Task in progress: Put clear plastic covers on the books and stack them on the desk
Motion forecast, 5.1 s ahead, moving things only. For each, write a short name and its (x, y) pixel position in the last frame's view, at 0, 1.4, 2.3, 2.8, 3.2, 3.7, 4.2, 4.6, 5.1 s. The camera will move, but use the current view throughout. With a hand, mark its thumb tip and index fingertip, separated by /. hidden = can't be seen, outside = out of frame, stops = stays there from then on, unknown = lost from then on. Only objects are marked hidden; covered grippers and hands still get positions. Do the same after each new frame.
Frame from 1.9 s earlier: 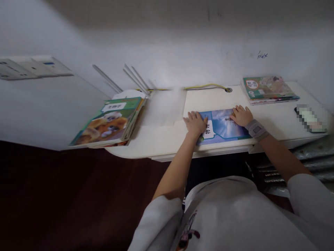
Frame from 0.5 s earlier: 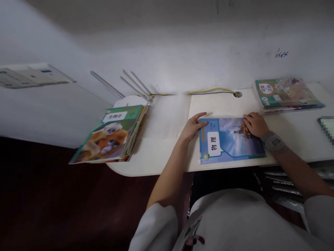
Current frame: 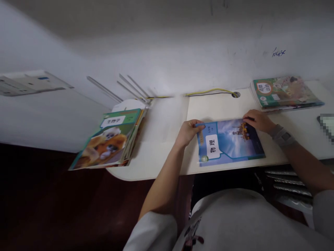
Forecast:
left hand: (205, 127)/(204, 127) (224, 119)/(225, 122) (216, 119)/(213, 118) (225, 128)/(219, 119) (225, 128)/(219, 119) (222, 129)/(216, 120) (212, 118)/(207, 123) (203, 124)/(201, 130) (208, 143)/(203, 139)
right hand: (244, 120)/(242, 121) (242, 115)/(250, 119) (226, 122)/(233, 122) (231, 119)/(238, 120) (245, 114)/(247, 112) (238, 129)/(240, 118) (241, 129)/(243, 118) (240, 129)/(242, 118) (242, 129)/(245, 117)

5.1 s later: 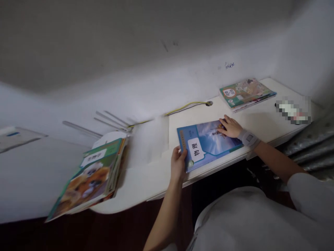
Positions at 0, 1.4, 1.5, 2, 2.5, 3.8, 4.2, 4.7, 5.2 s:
blue physics textbook: (210, 143) (238, 84) (240, 86) (227, 96) stops
clear plastic book cover: hidden hidden hidden (151, 146) (146, 145) (218, 146) (216, 144) stops
left hand: (188, 150)/(184, 148) (222, 96)/(217, 94) (219, 101)/(214, 95) (151, 151)/(145, 146) (141, 163)/(139, 163) (234, 169)/(239, 162) (212, 157)/(204, 144) (177, 148)/(166, 138) (115, 166)/(104, 168)
right hand: (219, 130)/(220, 120) (258, 84)/(259, 81) (252, 85)/(253, 80) (214, 132)/(212, 125) (215, 132)/(213, 125) (235, 132)/(236, 119) (229, 144)/(227, 133) unknown

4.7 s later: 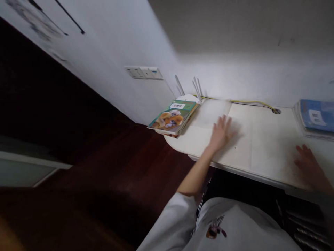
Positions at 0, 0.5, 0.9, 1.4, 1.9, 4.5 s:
green biology textbook with monkeys: (173, 116) (172, 118) (180, 105) (241, 136) hidden (240, 136)
left hand: (234, 133)/(230, 120) (188, 118)/(181, 116) (175, 113)/(176, 108) (232, 129)/(230, 118) unknown

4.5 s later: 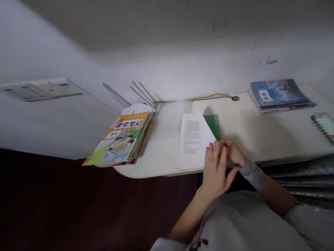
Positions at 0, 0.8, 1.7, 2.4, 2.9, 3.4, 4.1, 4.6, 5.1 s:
green biology textbook with monkeys: (201, 139) (213, 140) (215, 140) (217, 141) (217, 140) (218, 140) (220, 139) (222, 137) (223, 137)
left hand: (234, 168)/(225, 151) (243, 153)/(248, 145) (248, 152)/(250, 144) (250, 153)/(254, 146) (236, 155)/(244, 145) (240, 153)/(247, 145) (244, 152)/(249, 143) (247, 152)/(252, 144) (248, 151)/(253, 144)
right hand: (216, 141)/(221, 153) (254, 145)/(254, 137) (257, 143)/(254, 135) (257, 143)/(254, 136) (254, 144)/(257, 135) stops

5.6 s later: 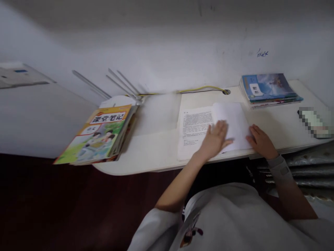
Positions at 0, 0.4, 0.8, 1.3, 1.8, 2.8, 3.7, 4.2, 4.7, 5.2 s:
green biology textbook with monkeys: (214, 131) (214, 131) (217, 130) (217, 131) (214, 133) (215, 133) (208, 135) (208, 136) (209, 136) (211, 135)
clear plastic book cover: (226, 133) (226, 133) (227, 132) (227, 132) (226, 133) (216, 134) (210, 135) stops
left hand: (231, 141)/(225, 125) (223, 132)/(217, 121) (231, 132)/(224, 118) (233, 135)/(227, 121) (229, 137)/(224, 124) (179, 132)/(177, 138) (188, 140)/(179, 128) (189, 140)/(179, 129) stops
right hand: (246, 137)/(248, 128) (243, 136)/(246, 126) (244, 136)/(246, 125) (248, 136)/(250, 124) (245, 136)/(246, 126) (220, 156)/(218, 141) (202, 139)/(203, 127) (211, 132)/(206, 126) (212, 130)/(207, 123) (215, 132)/(209, 125)

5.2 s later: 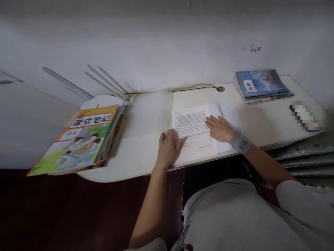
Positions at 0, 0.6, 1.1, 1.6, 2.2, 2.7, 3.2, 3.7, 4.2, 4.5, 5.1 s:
green biology textbook with monkeys: (207, 133) (209, 132) (208, 132) (217, 124) (229, 126) (228, 127) (229, 126) (230, 125) (225, 127) (223, 127) (221, 128)
clear plastic book cover: (207, 133) (207, 133) (207, 133) (214, 135) (213, 133) (212, 133) (211, 133) (213, 132) (214, 131) (212, 131) (211, 131)
left hand: (183, 139)/(176, 130) (179, 138)/(175, 132) (171, 131)/(172, 134) (208, 105)/(206, 113) (212, 135)/(207, 127) (214, 136)/(209, 128) (216, 136)/(208, 128) (218, 138)/(214, 128) (193, 140)/(188, 130) (186, 141)/(185, 130) (194, 146)/(195, 135)
right hand: (211, 131)/(205, 123) (212, 144)/(206, 134) (210, 143)/(206, 135) (219, 117)/(210, 111) (243, 126)/(238, 118) (243, 124)/(243, 115) (246, 122)/(244, 113) (224, 135)/(221, 115) (207, 146)/(201, 132) (203, 146)/(198, 134) (200, 122)/(195, 114)

